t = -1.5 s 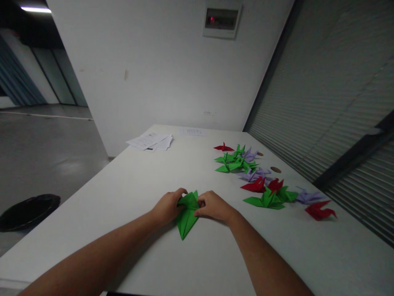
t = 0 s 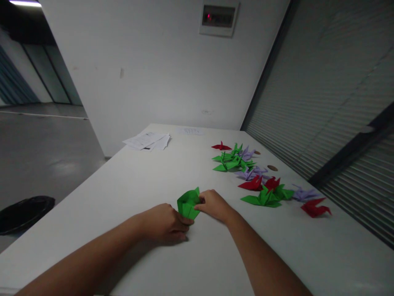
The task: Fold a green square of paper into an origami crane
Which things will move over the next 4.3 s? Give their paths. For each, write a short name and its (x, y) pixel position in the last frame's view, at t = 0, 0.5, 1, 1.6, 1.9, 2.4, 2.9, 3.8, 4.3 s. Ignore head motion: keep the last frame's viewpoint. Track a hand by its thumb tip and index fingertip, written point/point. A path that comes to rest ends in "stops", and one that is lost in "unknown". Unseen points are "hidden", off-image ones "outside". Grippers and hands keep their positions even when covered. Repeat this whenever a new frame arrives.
left hand: (184, 239)/(185, 241) (187, 231)/(194, 229) (183, 228)/(194, 225) (182, 232)/(195, 231) stops
right hand: (195, 209)/(200, 208) (196, 208)/(200, 208) (195, 208)/(201, 209) (196, 200)/(203, 205) (197, 194)/(199, 199) (196, 208)/(203, 209) (196, 209)/(203, 211) (195, 202)/(199, 203) (198, 211)/(204, 213)

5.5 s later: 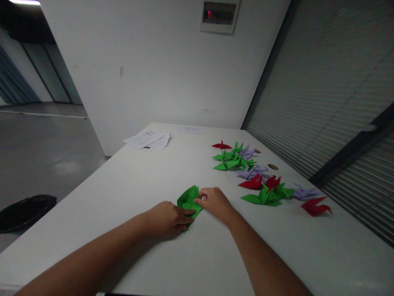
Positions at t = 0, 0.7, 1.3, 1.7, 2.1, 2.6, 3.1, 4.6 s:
left hand: (183, 229)/(196, 225) (177, 199)/(181, 200) (178, 201)/(180, 199) (179, 205)/(186, 202) (179, 207)/(187, 207) (185, 214)/(192, 216) (183, 225)/(189, 229) (182, 225)/(188, 224)

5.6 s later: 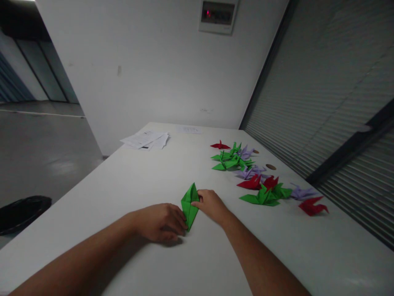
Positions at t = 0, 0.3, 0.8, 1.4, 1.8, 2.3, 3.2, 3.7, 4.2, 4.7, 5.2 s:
partly folded green origami paper: (190, 206) (191, 207) (194, 210) (196, 212) (196, 214) (196, 212) (196, 212) (196, 213) (197, 213) (190, 208) (191, 208)
left hand: (180, 241)/(185, 244) (183, 237)/(192, 224) (182, 245)/(194, 231) (180, 247)/(194, 235) (180, 249)/(195, 239) (181, 249)/(196, 233) (180, 250)/(196, 234) (179, 249)/(196, 235) (180, 251)/(196, 235) (178, 243)/(192, 227) (177, 243)/(191, 227)
right hand: (192, 204)/(196, 204) (193, 204)/(196, 204) (190, 202)/(193, 192) (193, 193)/(195, 191) (196, 186)/(199, 187) (192, 198)/(195, 196) (193, 188)/(197, 184) (190, 191)/(193, 192) (198, 185)/(200, 176) (192, 207)/(184, 197) (196, 204)/(188, 194)

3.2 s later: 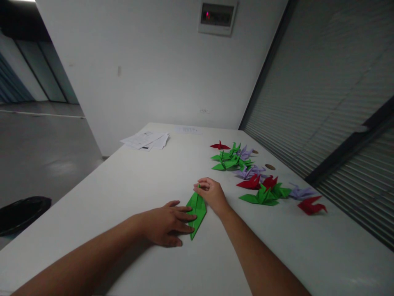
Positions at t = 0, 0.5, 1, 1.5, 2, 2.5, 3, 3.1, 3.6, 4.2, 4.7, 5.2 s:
partly folded green origami paper: (196, 212) (197, 213) (197, 213) (191, 208) (191, 208) (189, 205) stops
left hand: (180, 250)/(196, 234) (180, 249)/(196, 234) (180, 250)/(196, 234) (179, 242)/(193, 227) (178, 243)/(191, 227) (177, 226)/(181, 222) (179, 218)/(183, 216) (177, 214)/(181, 212) (179, 209)/(179, 213) (179, 208)/(178, 214) (180, 213)/(184, 214) (181, 213)/(182, 216)
right hand: (193, 188)/(197, 184) (190, 191)/(193, 192) (198, 185)/(200, 176) (192, 207)/(184, 197) (196, 205)/(188, 194) (197, 207)/(191, 198) (197, 213)/(192, 202) (197, 213)/(193, 205) (191, 210)/(193, 211) (189, 207)/(190, 210) (190, 205)/(191, 207) (193, 205)/(189, 210)

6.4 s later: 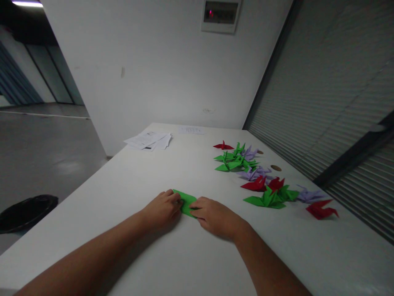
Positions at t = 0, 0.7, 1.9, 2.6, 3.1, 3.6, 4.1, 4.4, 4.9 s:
partly folded green origami paper: (187, 204) (186, 209) stops
left hand: (179, 210)/(181, 210) (175, 221)/(182, 214) (172, 232)/(181, 222) (170, 233)/(182, 222) (176, 238)/(187, 224) (176, 239)/(187, 225) (175, 236)/(186, 225) (178, 228)/(188, 221) (174, 221)/(194, 215)
right hand: (197, 219)/(189, 219) (192, 231)/(184, 225) (193, 230)/(181, 222) (198, 211)/(191, 213) (197, 213)/(191, 212) (199, 211)/(189, 206) (194, 214)/(185, 214) (195, 216)/(187, 216) (200, 216)/(187, 217)

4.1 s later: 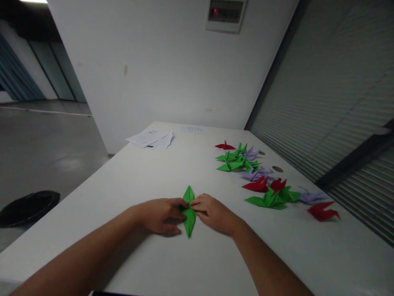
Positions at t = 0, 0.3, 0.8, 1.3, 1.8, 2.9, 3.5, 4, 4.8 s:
left hand: (177, 233)/(187, 223) (179, 226)/(190, 220) (176, 219)/(196, 214) (177, 220)/(193, 221) (177, 221)/(193, 221) (177, 220)/(195, 217) (178, 220)/(196, 218) (177, 220)/(196, 217) (182, 219)/(195, 216)
right hand: (196, 213)/(186, 212) (196, 215)/(188, 215) (201, 215)/(188, 216) (208, 211)/(191, 205) (205, 214)/(188, 209) (205, 208)/(192, 202) (202, 219)/(187, 203) (197, 227)/(190, 200) (199, 221)/(192, 202)

